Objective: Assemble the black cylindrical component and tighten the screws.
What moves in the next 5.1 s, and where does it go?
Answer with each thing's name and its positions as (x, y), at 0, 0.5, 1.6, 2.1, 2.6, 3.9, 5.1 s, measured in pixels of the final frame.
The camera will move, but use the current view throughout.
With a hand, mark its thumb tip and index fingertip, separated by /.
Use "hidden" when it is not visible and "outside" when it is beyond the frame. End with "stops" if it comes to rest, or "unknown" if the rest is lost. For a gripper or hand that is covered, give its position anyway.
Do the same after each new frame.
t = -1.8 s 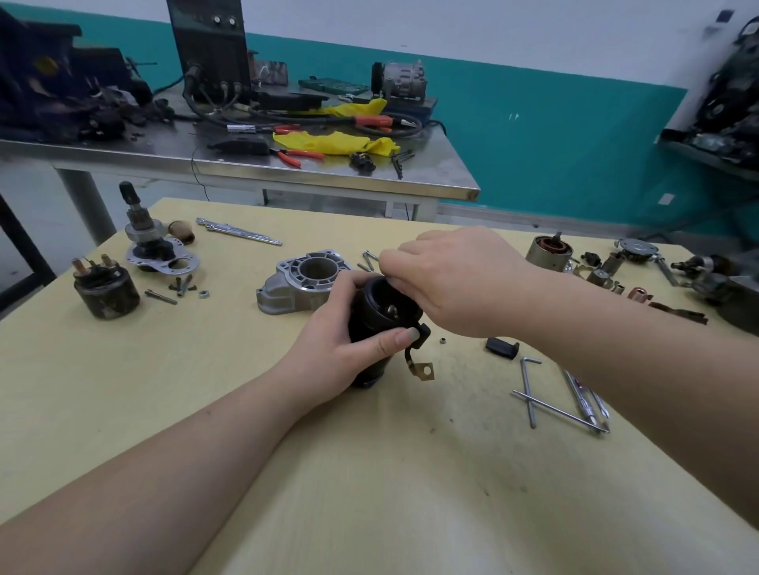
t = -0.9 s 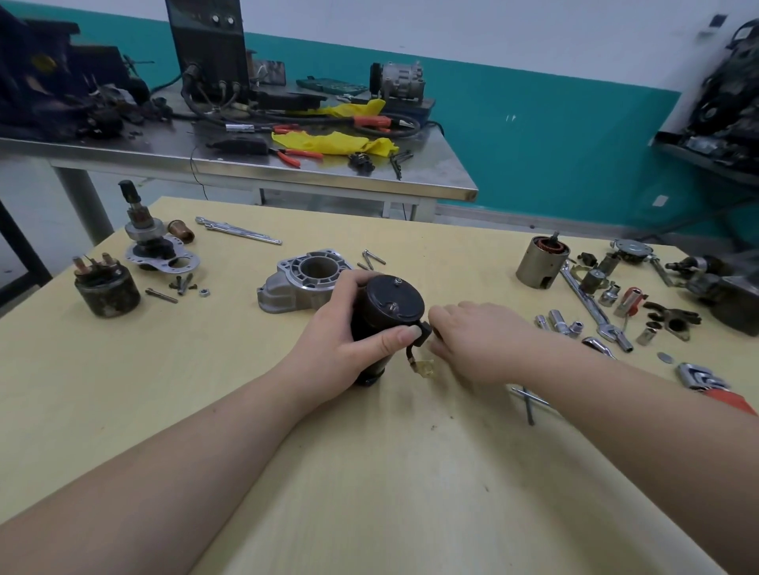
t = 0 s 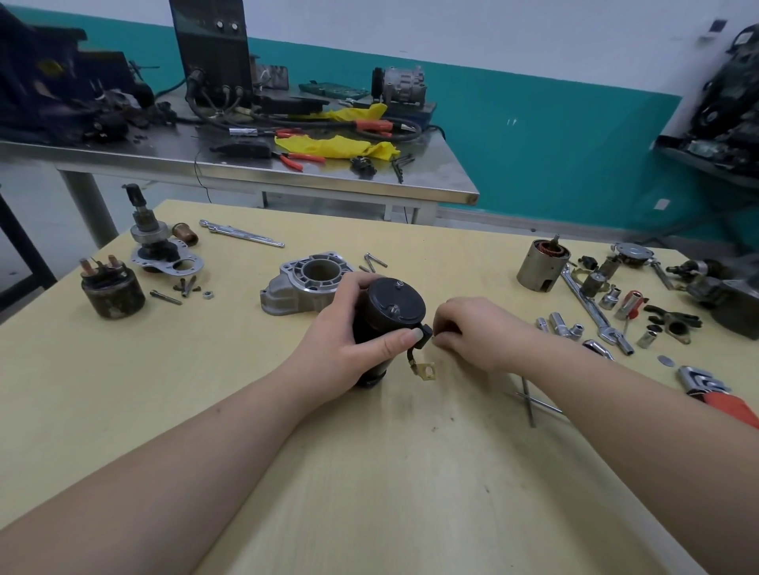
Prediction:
black cylindrical motor body: (387, 325) (381, 328) (377, 326) stops
right hand: (435, 333)/(437, 334) (409, 301)/(396, 296) (394, 295)/(393, 297) (396, 293)/(394, 297) (395, 298)/(397, 302) (376, 291)/(404, 299) (379, 300)/(397, 302)

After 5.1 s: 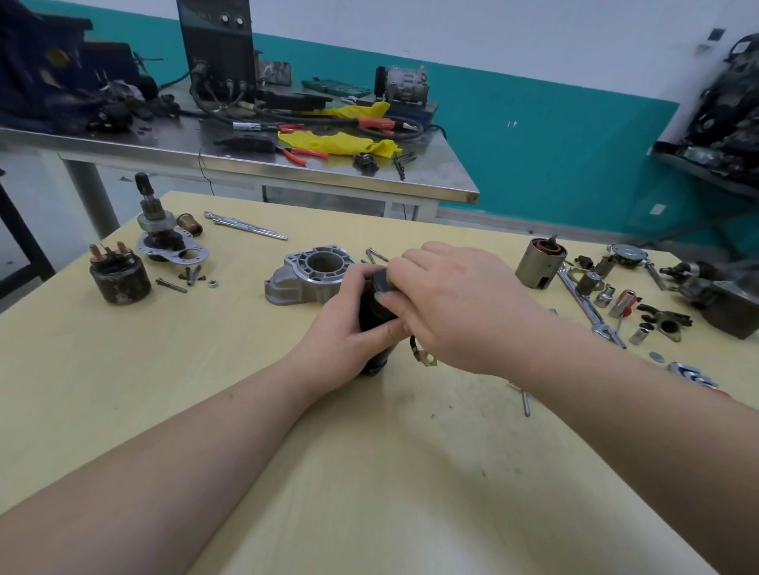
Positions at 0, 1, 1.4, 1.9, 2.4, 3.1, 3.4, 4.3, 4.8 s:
black cylindrical motor body: (375, 315) (380, 316) (379, 316) (419, 327) (437, 327) (441, 326) (440, 327) (438, 328) (445, 327)
small red and clear screwdriver: (578, 365) (578, 365) (578, 365) (578, 365) (578, 365) (578, 365) (578, 365) (605, 386) (584, 368)
steel socket extension bar: (560, 349) (560, 349) (560, 349) (560, 349) (560, 349) (560, 349) (560, 349) (564, 349) (535, 346)
left hand: (417, 314)/(392, 274) (418, 317)/(394, 272) (418, 316)/(393, 273) (439, 288)/(423, 274) (443, 286)/(442, 284) (444, 283)/(449, 284) (443, 282)/(444, 285) (443, 283)/(442, 284) (444, 278)/(451, 282)
right hand: (384, 288)/(400, 291) (378, 273)/(408, 285) (383, 272)/(413, 298) (548, 360)/(597, 403) (603, 311)/(598, 321) (585, 308)/(576, 310) (559, 333)/(571, 345) (566, 355)/(585, 365) (662, 302)/(659, 321)

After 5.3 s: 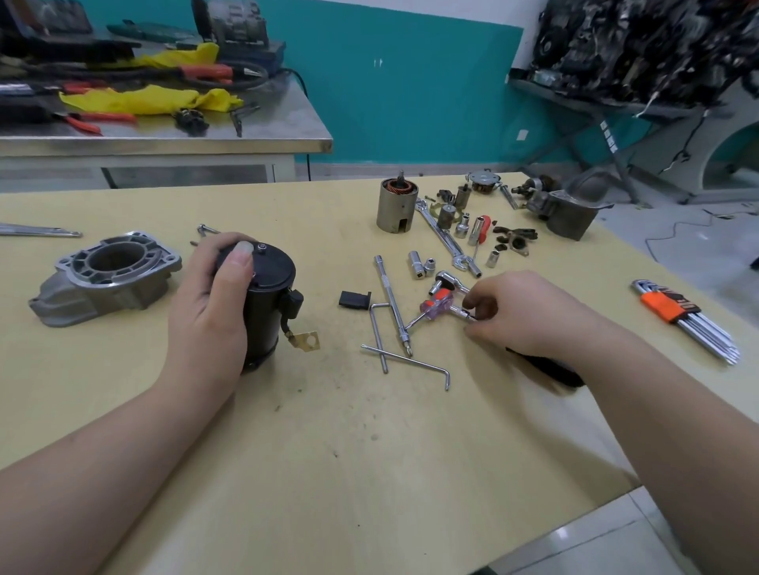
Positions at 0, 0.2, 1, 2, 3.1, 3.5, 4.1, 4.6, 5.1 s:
black cylindrical motor body: (263, 303) (263, 304) (194, 314) (116, 319) (127, 323) (131, 323) (117, 319) (123, 311) (121, 314)
black-handled nut driver: (533, 358) (540, 364) (184, 282) (10, 162) outside hidden hidden hidden outside
left hand: (242, 246)/(263, 247) (242, 247)/(261, 252) (167, 260)/(181, 255) (174, 319)/(111, 252) (140, 286)/(156, 275) (143, 281)/(149, 285) (184, 317)/(118, 238) (189, 304)/(130, 251) (187, 303)/(130, 251)
right hand: (466, 323)/(459, 307) (485, 318)/(457, 302) (289, 237)/(256, 214) (185, 215)/(173, 198) (81, 267)/(139, 275) (83, 103)/outside (37, 98)/outside (16, 106)/outside outside

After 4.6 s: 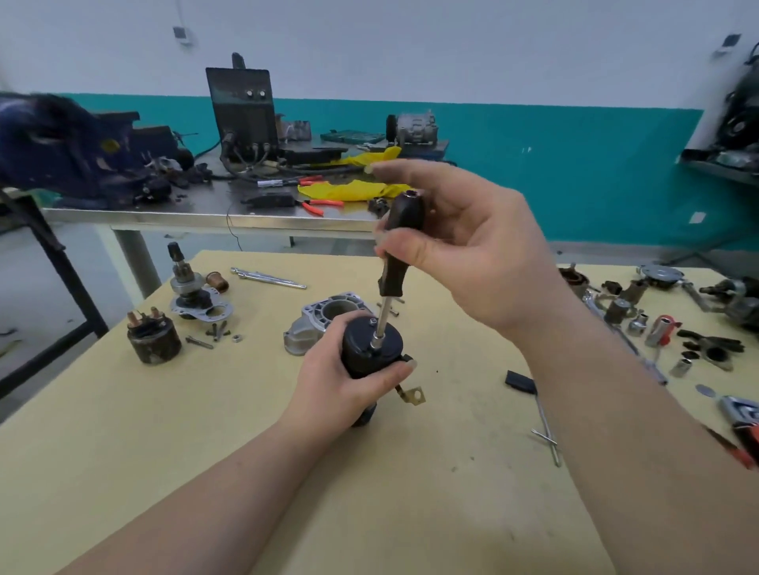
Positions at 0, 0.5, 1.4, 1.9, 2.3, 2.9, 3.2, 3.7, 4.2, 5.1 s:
right hand: (390, 239)/(378, 180) (381, 236)/(390, 163) (390, 236)/(386, 188) (398, 237)/(382, 192) (391, 230)/(391, 165) (414, 243)/(402, 182) (396, 234)/(390, 180) (403, 244)/(385, 189) (407, 242)/(389, 192) (402, 230)/(393, 191)

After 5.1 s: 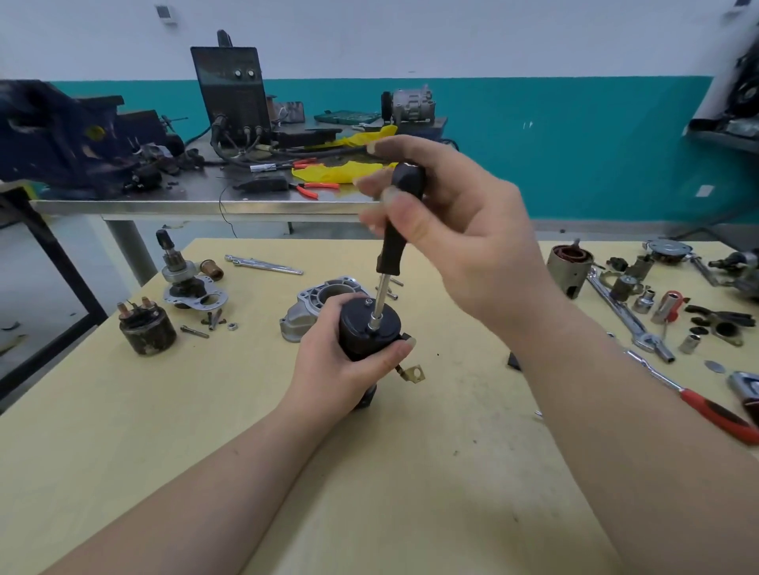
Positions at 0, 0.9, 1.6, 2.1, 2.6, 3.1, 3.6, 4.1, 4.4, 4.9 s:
black-handled nut driver: (393, 247) (406, 239) (409, 242) (405, 239) (416, 253) (415, 249) (407, 247) (395, 243) (404, 239) (436, 211)
right hand: (393, 205)/(382, 164) (408, 194)/(410, 162) (404, 193)/(412, 159) (408, 205)/(411, 171) (423, 243)/(392, 180) (419, 198)/(401, 163) (410, 219)/(391, 170) (399, 205)/(387, 160) (399, 206)/(405, 168) (444, 157)/(457, 130)

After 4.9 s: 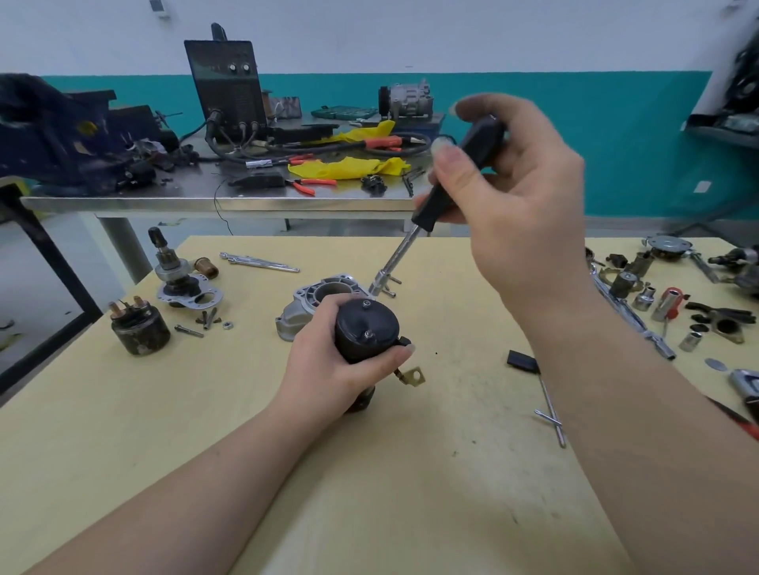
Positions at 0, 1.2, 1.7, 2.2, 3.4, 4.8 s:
black-handled nut driver: (435, 206) (414, 223) (432, 211) (405, 226) stops
right hand: (443, 150)/(457, 122) (417, 178)/(423, 131) (444, 162)/(454, 122) (391, 194)/(424, 108) (396, 190)/(412, 128) (411, 194)/(419, 118)

